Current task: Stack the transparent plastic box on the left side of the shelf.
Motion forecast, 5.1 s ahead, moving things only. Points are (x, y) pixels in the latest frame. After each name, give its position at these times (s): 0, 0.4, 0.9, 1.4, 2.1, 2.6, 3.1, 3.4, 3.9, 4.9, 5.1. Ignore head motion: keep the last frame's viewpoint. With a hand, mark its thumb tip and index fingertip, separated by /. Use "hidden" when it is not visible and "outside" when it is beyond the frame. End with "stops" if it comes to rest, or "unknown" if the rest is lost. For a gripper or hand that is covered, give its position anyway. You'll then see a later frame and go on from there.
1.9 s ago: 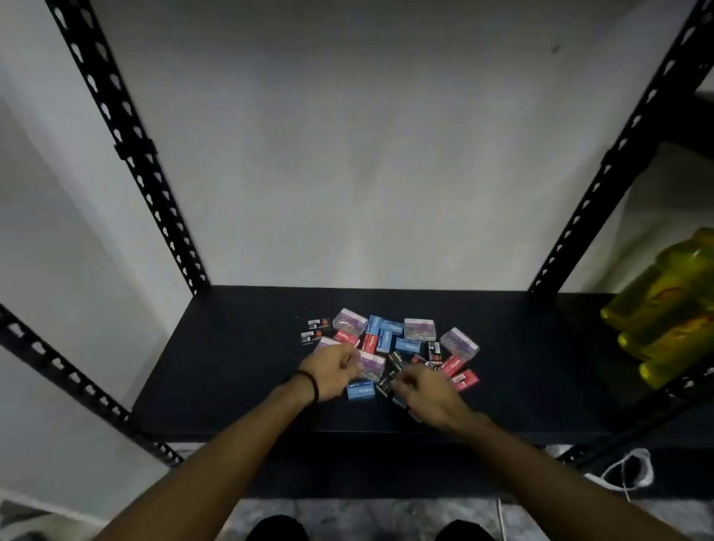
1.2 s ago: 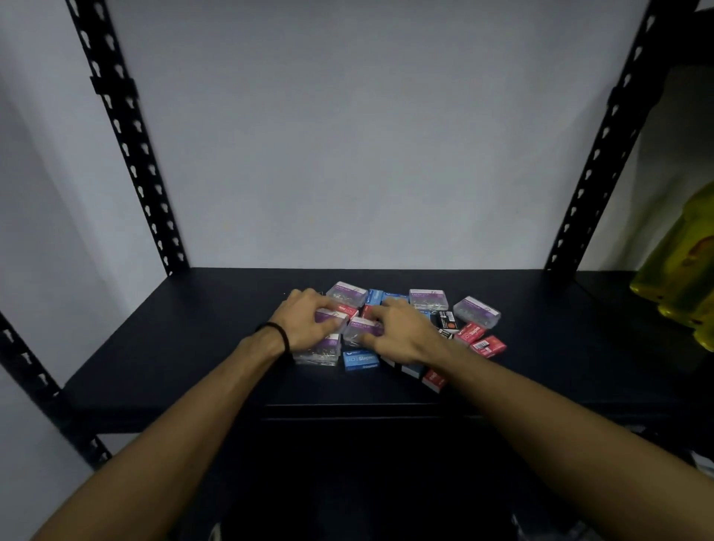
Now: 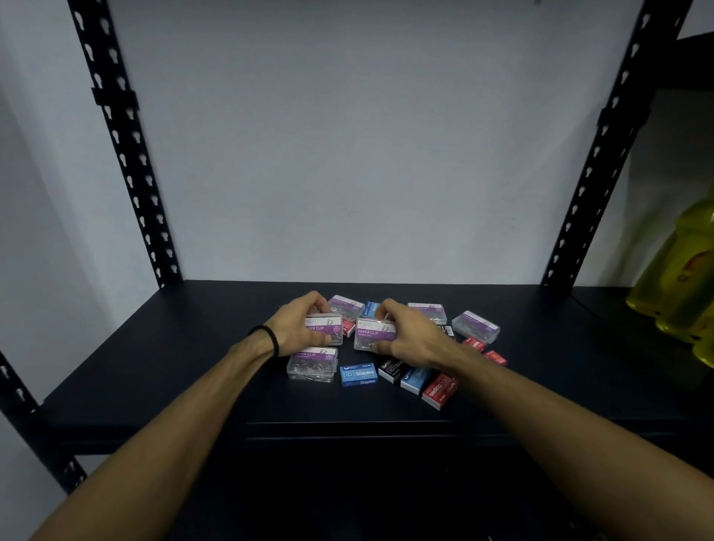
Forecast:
transparent paper clip box with purple label: (324, 329) (318, 327) (247, 299) (201, 302) (197, 298) stops
transparent paper clip box with purple label: (375, 335) (369, 339) (315, 305) (254, 303) (247, 297) stops
transparent paper clip box with purple label: (312, 364) (312, 364) (312, 364) (312, 364) (312, 364) (312, 364) (312, 364) (312, 364) (311, 352) (234, 315) (207, 313)
transparent paper clip box with purple label: (346, 307) (346, 307) (346, 307) (346, 307) (346, 307) (346, 307) (346, 307) (346, 307) (340, 304) (302, 296) (269, 299)
left hand: (333, 340)/(328, 314) (320, 337)/(326, 313) (249, 312)/(257, 287) (203, 317)/(212, 294) (203, 314)/(208, 291) (206, 289)/(199, 262) (301, 312)/(302, 295) (317, 356)/(318, 328) (317, 360)/(310, 341) (243, 330)/(245, 306) (217, 330)/(217, 305)
right hand: (370, 345)/(377, 319) (369, 346)/(368, 328) (318, 313)/(312, 294) (258, 310)/(250, 294) (249, 303)/(243, 284) (277, 286)/(275, 263) (338, 296)/(339, 282) (347, 302)/(352, 294) (343, 310)/(357, 301) (323, 305)/(316, 286) (293, 308)/(285, 289)

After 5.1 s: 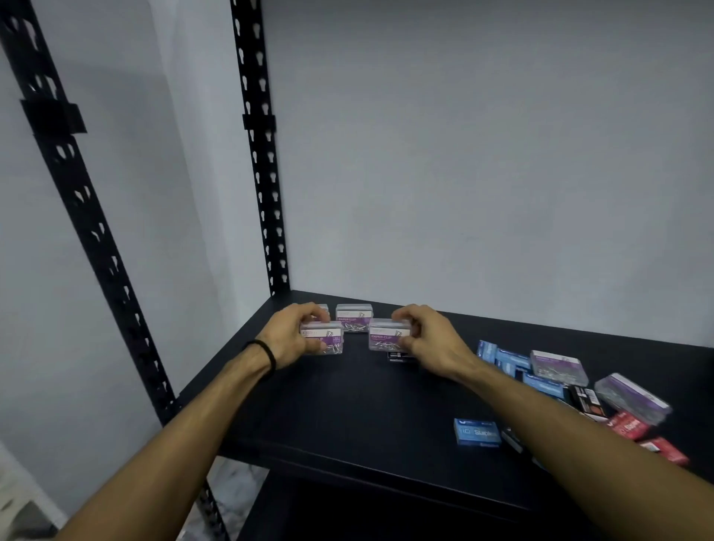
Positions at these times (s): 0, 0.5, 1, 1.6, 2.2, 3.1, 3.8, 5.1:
transparent paper clip box with purple label: (322, 337) (308, 342) (306, 342) (323, 342) stops
transparent paper clip box with purple label: (389, 335) (359, 343) (357, 342) (353, 337) stops
transparent paper clip box with purple label: (559, 368) (559, 368) (559, 368) (559, 368) (559, 368) (564, 363) (568, 363) (415, 345)
transparent paper clip box with purple label: (633, 398) (633, 398) (633, 398) (633, 398) (633, 398) (626, 386) (632, 388) (488, 348)
left hand: (324, 351)/(327, 326) (309, 354)/(312, 330) (312, 355)/(309, 316) (440, 325)/(438, 303) (548, 371)/(543, 342) (565, 383)/(566, 349) (565, 374)/(575, 346) (409, 355)/(421, 330)
right hand: (401, 339)/(393, 317) (371, 346)/(364, 325) (367, 342)/(362, 320) (511, 352)/(509, 343) (607, 379)/(609, 376) (635, 398)/(643, 370) (650, 398)/(649, 370) (498, 360)/(498, 336)

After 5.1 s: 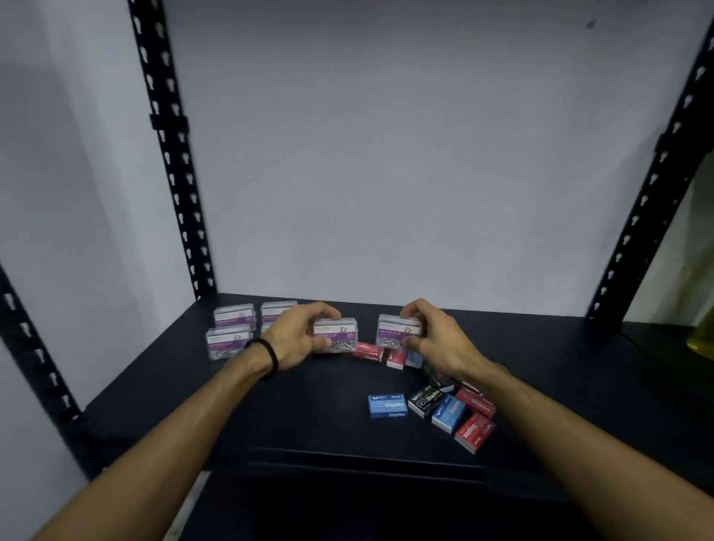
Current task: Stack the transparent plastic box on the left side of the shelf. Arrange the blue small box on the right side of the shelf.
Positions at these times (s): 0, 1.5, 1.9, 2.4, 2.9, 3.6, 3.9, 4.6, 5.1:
transparent paper clip box with purple label: (335, 335) (220, 366) (223, 365) (224, 366) (209, 368) stops
transparent paper clip box with purple label: (398, 331) (282, 358) (283, 359) (282, 359) (275, 361) stops
small blue staple box: hidden (401, 335) (401, 335) (401, 335) (401, 335) (401, 335) (402, 332) (411, 333) (433, 326)
small blue staple box: hidden (423, 340) (423, 340) (423, 340) (423, 340) (423, 340) (422, 339) (443, 339) (468, 338)
left hand: (327, 344)/(337, 320) (213, 378)/(221, 352) (213, 379)/(218, 350) (220, 368)/(217, 342) (326, 312)/(324, 298) (404, 327)/(399, 319) (410, 333)/(396, 329) (408, 333)/(417, 318) (432, 331)/(435, 322)
right hand: (405, 340)/(404, 319) (285, 364)/(280, 341) (286, 363)/(281, 340) (288, 359)/(286, 331) (376, 321)/(375, 315) (435, 334)/(435, 332) (425, 336)/(431, 333) (448, 337)/(446, 328) (475, 335)/(470, 331)

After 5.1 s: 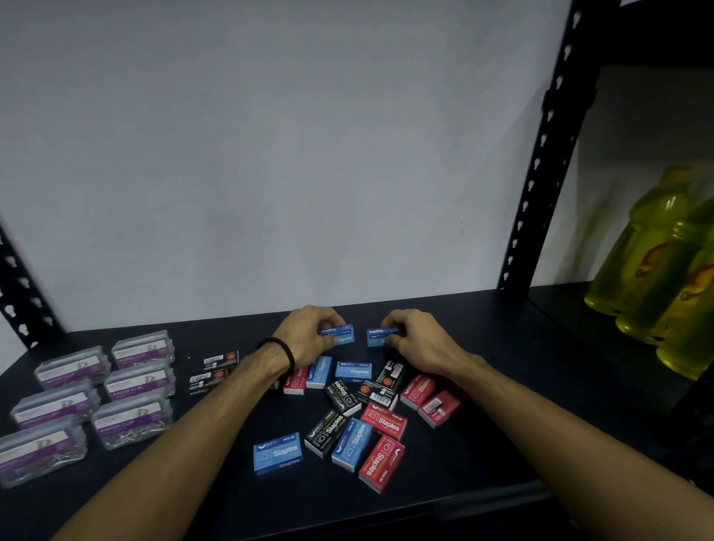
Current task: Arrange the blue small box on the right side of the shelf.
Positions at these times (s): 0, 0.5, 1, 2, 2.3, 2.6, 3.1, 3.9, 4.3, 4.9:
small blue staple box: (338, 334) (439, 332) (464, 337) stops
small blue staple box: (383, 336) (487, 333) (501, 336) stops
small blue staple box: (319, 371) (319, 371) (319, 371) (319, 371) (319, 371) (319, 371) (325, 368) (333, 359) (334, 357) (411, 348)
small blue staple box: (354, 370) (354, 370) (354, 370) (354, 370) (354, 370) (354, 370) (355, 367) (373, 357) (376, 354) (463, 346)
left hand: (339, 337)/(343, 325) (438, 337)/(442, 326) (458, 340)/(465, 332) (396, 331)/(391, 318) (347, 342)/(342, 328) (328, 361)/(321, 343) (329, 371)/(320, 355) (328, 361)/(339, 338) (334, 360)/(341, 345) (410, 351)/(414, 336)
right hand: (387, 333)/(382, 329) (494, 335)/(485, 330) (514, 335)/(499, 332) (445, 320)/(443, 305) (385, 341)/(385, 328) (357, 361)/(358, 349) (353, 367)/(357, 360) (379, 356)/(372, 339) (383, 350)/(373, 343) (470, 345)/(456, 333)

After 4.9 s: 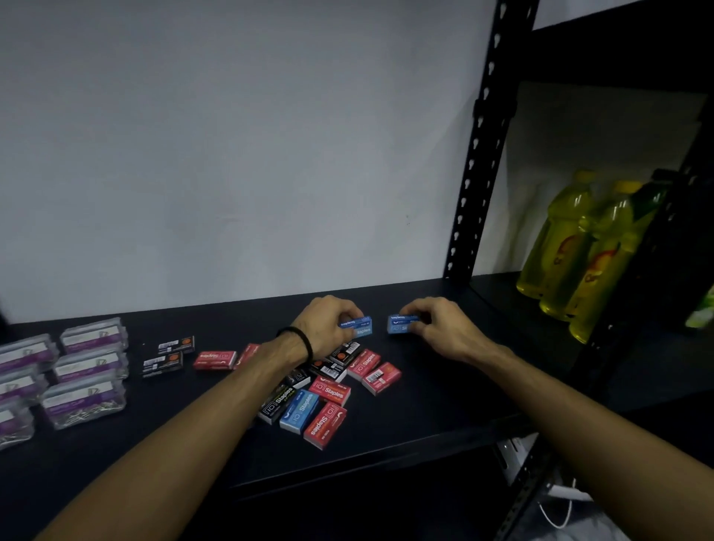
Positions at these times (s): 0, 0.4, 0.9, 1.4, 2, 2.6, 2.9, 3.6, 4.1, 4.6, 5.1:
small blue staple box: (357, 327) (399, 334) (414, 335) stops
small blue staple box: (403, 323) (443, 331) stops
small blue staple box: (229, 421) (229, 421) (229, 421) (229, 421) (229, 421) (229, 421) (229, 421) (233, 409) (232, 399) (236, 396) (303, 363)
small blue staple box: (299, 411) (299, 411) (299, 411) (299, 411) (299, 411) (299, 411) (299, 411) (303, 408) (308, 401) (304, 394) (360, 364)
left hand: (356, 330)/(361, 317) (397, 334)/(400, 319) (412, 337)/(419, 325) (413, 337)/(417, 325) (365, 325)/(363, 306) (266, 367)/(267, 348) (254, 399)/(254, 373) (246, 420)/(245, 394) (230, 409)/(246, 378) (237, 398)/(247, 381) (306, 367)/(312, 354)
right hand: (410, 324)/(399, 313) (452, 331)/(440, 325) (455, 330)/(444, 322) (456, 330)/(446, 318) (422, 315)/(424, 295) (296, 387)/(289, 382) (295, 403)/(284, 399) (296, 408)/(300, 391) (303, 406)/(309, 394) (311, 390)/(302, 387) (368, 358)/(358, 356)

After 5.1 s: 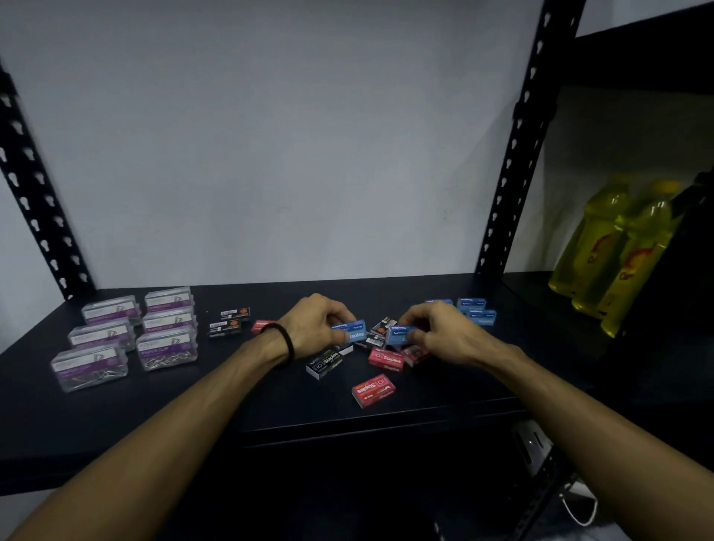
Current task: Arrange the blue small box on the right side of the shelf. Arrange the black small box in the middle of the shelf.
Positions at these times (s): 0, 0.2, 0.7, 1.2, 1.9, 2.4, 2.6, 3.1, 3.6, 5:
small blue staple box: (349, 331) (383, 328) (448, 330) (459, 335) (460, 334) (462, 333) (461, 334) (459, 334) hidden hidden
small blue staple box: (399, 336) (435, 330) (487, 334) (490, 334) (490, 332) (487, 334) (487, 334) (495, 332) (502, 330) (502, 330)
left hand: (351, 335)/(356, 325) (384, 332)/(387, 322) (444, 333)/(445, 322) (454, 336)/(456, 325) (455, 334)/(458, 324) (456, 334)/(460, 324) (457, 334)/(459, 323) (447, 315)/(443, 306) (377, 312)/(376, 302) (353, 325)/(356, 326)
right hand: (406, 332)/(398, 330) (441, 328)/(432, 324) (504, 331)/(492, 332) (507, 331)/(497, 336) (479, 327)/(488, 330) (483, 324)/(486, 327) (483, 324)/(487, 326) (477, 312)/(483, 306) (409, 313)/(407, 304) (389, 317)/(380, 314)

